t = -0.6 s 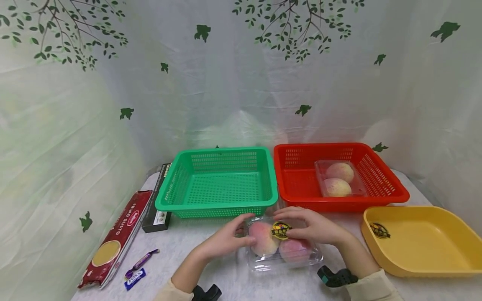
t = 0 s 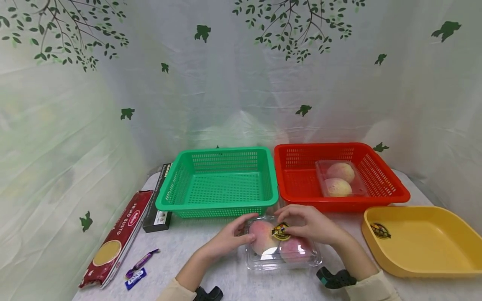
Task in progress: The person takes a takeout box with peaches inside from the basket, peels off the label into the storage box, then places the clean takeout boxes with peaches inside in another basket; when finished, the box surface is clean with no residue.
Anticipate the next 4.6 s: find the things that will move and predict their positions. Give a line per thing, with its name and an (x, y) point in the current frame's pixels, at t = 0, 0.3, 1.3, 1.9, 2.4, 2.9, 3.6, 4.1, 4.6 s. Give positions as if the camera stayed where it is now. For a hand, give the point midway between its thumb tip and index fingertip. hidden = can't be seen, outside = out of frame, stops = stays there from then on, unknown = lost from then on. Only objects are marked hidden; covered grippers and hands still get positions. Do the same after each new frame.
black and gold label sticker: (282, 232) (283, 234) (295, 227) (351, 212) (391, 221) (401, 228) (400, 234) stops
right hand: (273, 227) (275, 225) (285, 218) (339, 208) (379, 217) (389, 224) (391, 220) (395, 207) (382, 176)

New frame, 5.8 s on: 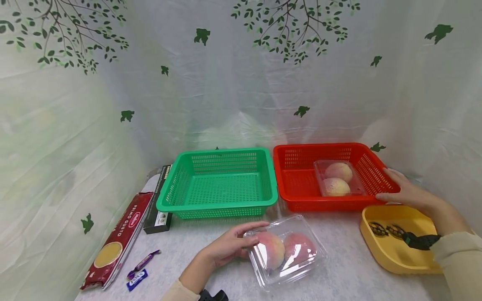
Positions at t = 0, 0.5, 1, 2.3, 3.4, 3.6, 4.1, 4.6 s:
clear plastic box with two pink peaches: (285, 251) (287, 252) (292, 226) (303, 164) (314, 170) (315, 171) (312, 177) (312, 176)
clear plastic box with two yellowish peaches: (338, 179) (338, 179) (338, 179) (338, 179) (344, 179) (348, 179) stops
left hand: (257, 232) (258, 231) (257, 208) (282, 153) (299, 164) (300, 167) (300, 177) (295, 166)

